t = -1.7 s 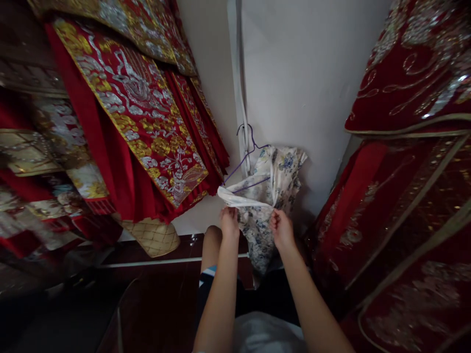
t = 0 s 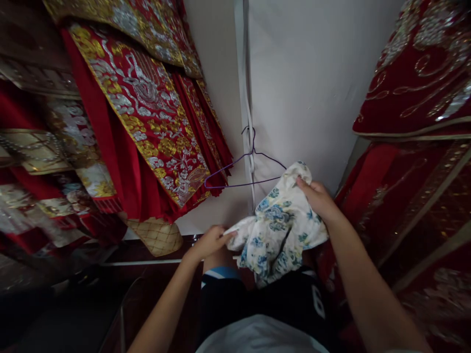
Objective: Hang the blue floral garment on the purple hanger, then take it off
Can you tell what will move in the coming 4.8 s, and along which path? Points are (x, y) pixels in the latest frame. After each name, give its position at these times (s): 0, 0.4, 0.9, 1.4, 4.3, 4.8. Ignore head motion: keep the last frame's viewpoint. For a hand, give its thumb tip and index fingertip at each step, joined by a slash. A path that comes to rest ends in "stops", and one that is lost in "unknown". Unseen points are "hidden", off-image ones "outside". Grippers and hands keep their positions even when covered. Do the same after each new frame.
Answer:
white garment with blue floral print: (277, 230) (244, 216) (248, 216) (247, 217) hidden hidden
right hand: (294, 180)/(296, 193) (260, 185)/(262, 185) (270, 185)/(271, 189) (264, 190)/(265, 194) (288, 260)/(273, 258) (283, 261)/(271, 262)

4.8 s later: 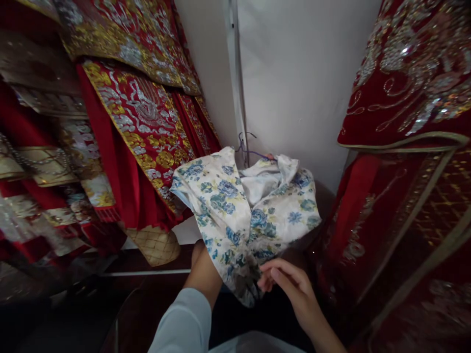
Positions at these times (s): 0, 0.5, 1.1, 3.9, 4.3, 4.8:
white garment with blue floral print: hidden (241, 219) (242, 220) (252, 266) (261, 266) (246, 235)
right hand: (272, 271)/(261, 273) (268, 244)/(264, 249) (261, 237)/(265, 250) (259, 231)/(248, 242) (250, 243)/(250, 239) (257, 189)/(259, 193)

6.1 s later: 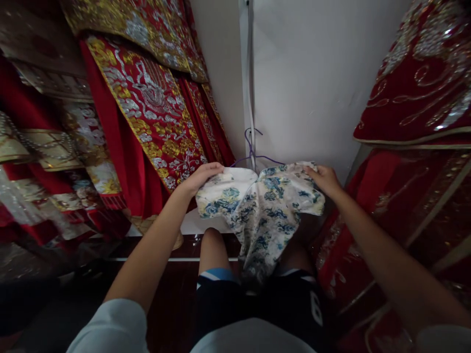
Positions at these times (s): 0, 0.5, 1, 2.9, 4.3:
white garment with blue floral print: (262, 208) (257, 209) (252, 210) (247, 207) (252, 211)

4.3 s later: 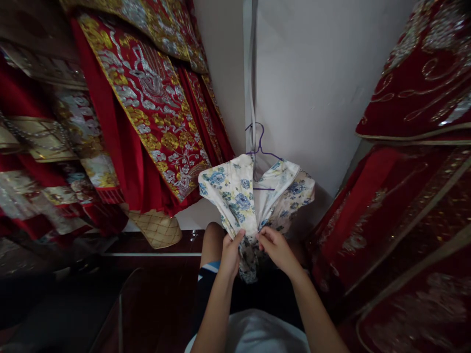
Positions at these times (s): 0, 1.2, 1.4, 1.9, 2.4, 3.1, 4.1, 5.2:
white garment with blue floral print: (252, 206) (257, 206) (262, 206) (253, 207) (262, 213) (254, 246) (255, 216) (267, 210)
left hand: (245, 230)/(244, 225) (264, 248)/(266, 248) (259, 207)/(261, 196) (217, 157)/(220, 159) (220, 210)/(220, 213) (244, 215)/(253, 211) (220, 186)/(214, 199) (233, 169)/(235, 166)
right hand: (257, 234)/(261, 243) (258, 163)/(258, 169) (263, 170)/(262, 175) (260, 197)/(263, 204) (276, 213)/(276, 220) (244, 236)/(242, 236) (283, 185)/(284, 187) (306, 176)/(310, 166)

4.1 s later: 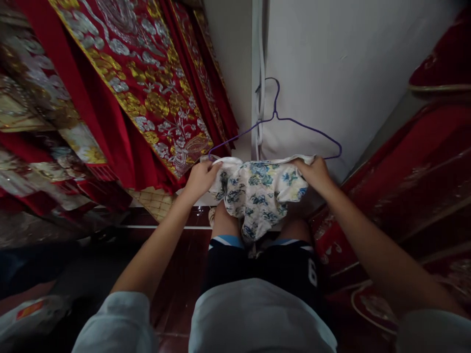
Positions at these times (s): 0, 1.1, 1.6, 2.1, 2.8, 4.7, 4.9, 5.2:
white garment with blue floral print: (259, 194) (272, 189) (273, 185) (267, 185) (279, 207) hidden hidden hidden
purple wire hanger: (274, 128) (274, 128) (274, 128) (265, 122) (246, 122) hidden hidden hidden
left hand: (220, 162)/(213, 176) (235, 142)/(238, 138) (221, 142)/(225, 141) (211, 159)/(204, 150) unknown
right hand: (292, 160)/(293, 163) (321, 150)/(327, 138) unknown

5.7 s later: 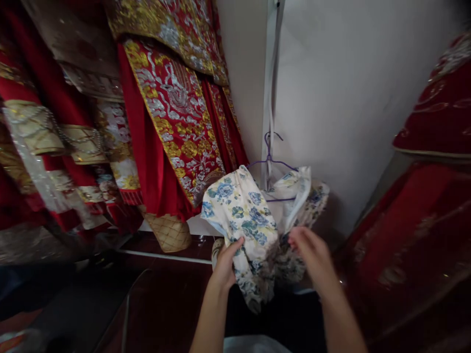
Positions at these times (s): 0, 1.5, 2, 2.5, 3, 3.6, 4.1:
white garment with blue floral print: (259, 224) (258, 221) (255, 222) (265, 227) (264, 221) (278, 212) (266, 216)
left hand: (244, 240)/(242, 230) (243, 241)/(238, 235) (221, 236)/(211, 231) unknown
right hand: (281, 230)/(280, 234) (265, 240)/(260, 237) (275, 245)/(273, 255) (272, 252)/(272, 261) (279, 252)/(278, 260) (276, 237)/(277, 243) (282, 183)/(282, 187)

